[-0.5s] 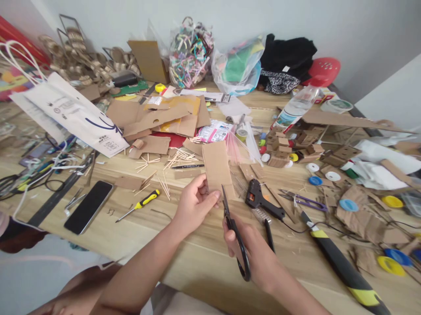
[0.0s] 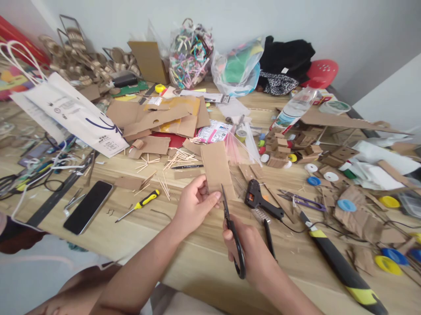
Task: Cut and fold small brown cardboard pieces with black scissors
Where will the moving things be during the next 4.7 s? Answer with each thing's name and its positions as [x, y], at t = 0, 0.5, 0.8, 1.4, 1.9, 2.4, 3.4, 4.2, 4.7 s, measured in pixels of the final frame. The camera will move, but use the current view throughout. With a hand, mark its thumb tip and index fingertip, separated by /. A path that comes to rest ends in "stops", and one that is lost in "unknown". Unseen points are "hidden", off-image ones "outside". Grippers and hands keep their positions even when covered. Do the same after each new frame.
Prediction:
flat brown cardboard rectangle: [217, 171] [212, 175] [215, 179] [217, 180] [222, 186] [222, 186] [222, 196] stops
black scissors: [230, 226] [229, 228] [229, 229] [228, 228] [231, 225] [234, 225] [238, 228] [239, 226] [240, 229]
left hand: [227, 193]/[218, 186] [211, 175]/[203, 195] [213, 176]/[201, 198] [213, 177]/[200, 199] [218, 184]/[204, 203] [217, 179]/[204, 203] [219, 181]/[206, 205] [217, 181]/[206, 202] [219, 186]/[205, 203]
right hand: [217, 224]/[224, 238] [216, 225]/[227, 239] [219, 227]/[230, 245] [214, 224]/[222, 243] [226, 227]/[227, 240] [220, 225]/[228, 238] [218, 228]/[232, 244] [232, 222]/[233, 244] [241, 223]/[233, 248]

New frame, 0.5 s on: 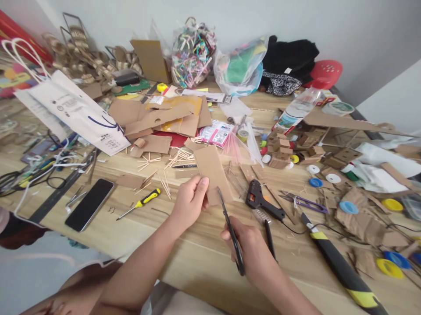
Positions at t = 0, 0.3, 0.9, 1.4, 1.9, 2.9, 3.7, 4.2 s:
flat brown cardboard rectangle: [213, 175] [216, 179] [219, 180] [223, 186] [224, 186] [223, 195] stops
black scissors: [230, 227] [230, 229] [228, 228] [232, 225] [235, 225] [239, 229] [240, 226] [242, 229]
left hand: [212, 175]/[204, 194] [215, 176]/[202, 197] [214, 177]/[201, 199] [220, 184]/[206, 203] [219, 179]/[206, 202] [220, 180]/[207, 204] [219, 181]/[207, 202] [220, 186]/[206, 203]
right hand: [216, 225]/[228, 239] [220, 227]/[230, 245] [215, 224]/[222, 242] [228, 227]/[228, 240] [221, 225]/[229, 238] [219, 228]/[232, 244] [234, 222]/[233, 244] [243, 223]/[234, 248]

